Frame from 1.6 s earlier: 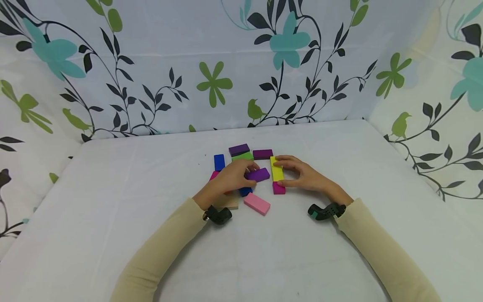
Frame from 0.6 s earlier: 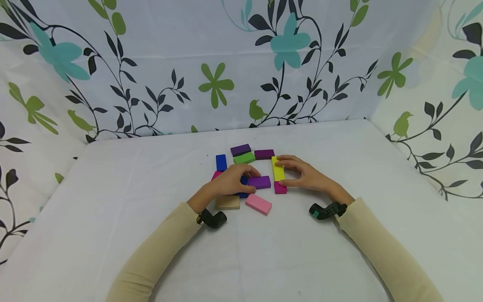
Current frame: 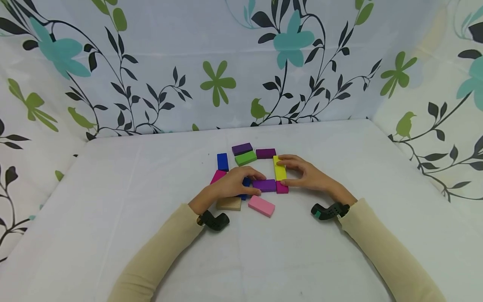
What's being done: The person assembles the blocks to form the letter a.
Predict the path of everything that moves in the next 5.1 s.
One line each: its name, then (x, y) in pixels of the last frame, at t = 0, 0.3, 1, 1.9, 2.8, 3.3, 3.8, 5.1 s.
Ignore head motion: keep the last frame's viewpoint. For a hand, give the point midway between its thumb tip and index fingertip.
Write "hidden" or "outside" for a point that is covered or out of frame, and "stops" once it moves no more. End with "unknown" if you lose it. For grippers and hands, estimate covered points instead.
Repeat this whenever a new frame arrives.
left hand: (259, 185) (260, 186) (256, 184) (242, 185) (242, 191) (242, 193) (239, 193) (226, 209)

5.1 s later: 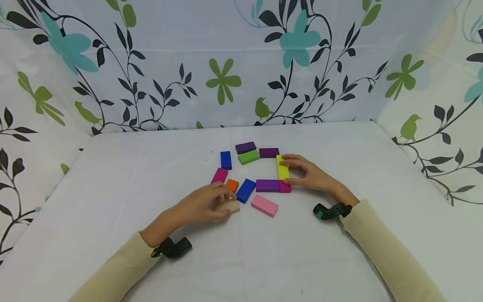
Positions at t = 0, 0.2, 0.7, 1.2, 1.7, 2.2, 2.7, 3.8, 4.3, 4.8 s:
tan wooden block: (229, 207) (229, 208) (226, 212) (226, 213) (232, 213) (235, 214) (236, 214) (235, 218) stops
left hand: (228, 206) (230, 207) (222, 211) (222, 214) (229, 215) (233, 216) (234, 215) (234, 192) (253, 200) (260, 204)

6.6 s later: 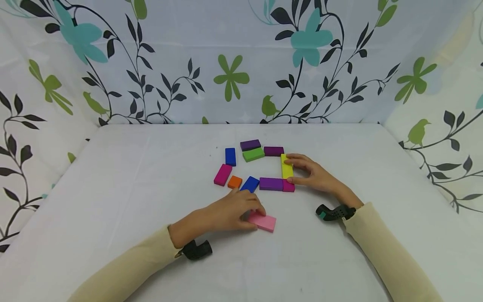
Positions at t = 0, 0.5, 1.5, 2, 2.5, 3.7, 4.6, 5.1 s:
left hand: (257, 222) (254, 227) (250, 228) (250, 228) (250, 220) (234, 187) (224, 176) (222, 175)

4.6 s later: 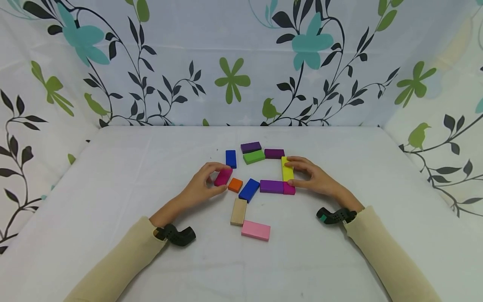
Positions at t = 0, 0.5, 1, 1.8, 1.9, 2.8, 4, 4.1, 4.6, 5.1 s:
long magenta block: (223, 176) (223, 177) (222, 181) (221, 183) (222, 183) (232, 180) (259, 189) (261, 190) (274, 195) (285, 201)
left hand: (224, 178) (222, 178) (219, 180) (219, 183) (219, 182) (229, 179) (254, 189) (257, 190) (268, 195) (279, 201)

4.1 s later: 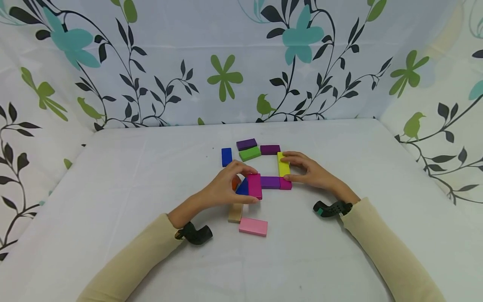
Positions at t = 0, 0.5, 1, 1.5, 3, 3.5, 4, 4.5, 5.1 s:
long magenta block: (254, 186) (266, 190) (277, 196) (286, 203) (290, 205) (290, 202) stops
left hand: (253, 186) (264, 191) (275, 196) (285, 202) stops

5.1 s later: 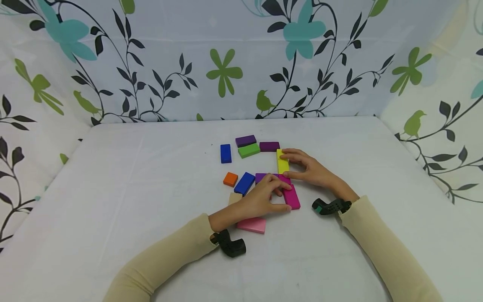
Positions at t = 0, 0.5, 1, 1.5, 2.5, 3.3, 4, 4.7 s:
left hand: (286, 199) (286, 199) (284, 195) (279, 187) (257, 164) (238, 155) (226, 154) (223, 154)

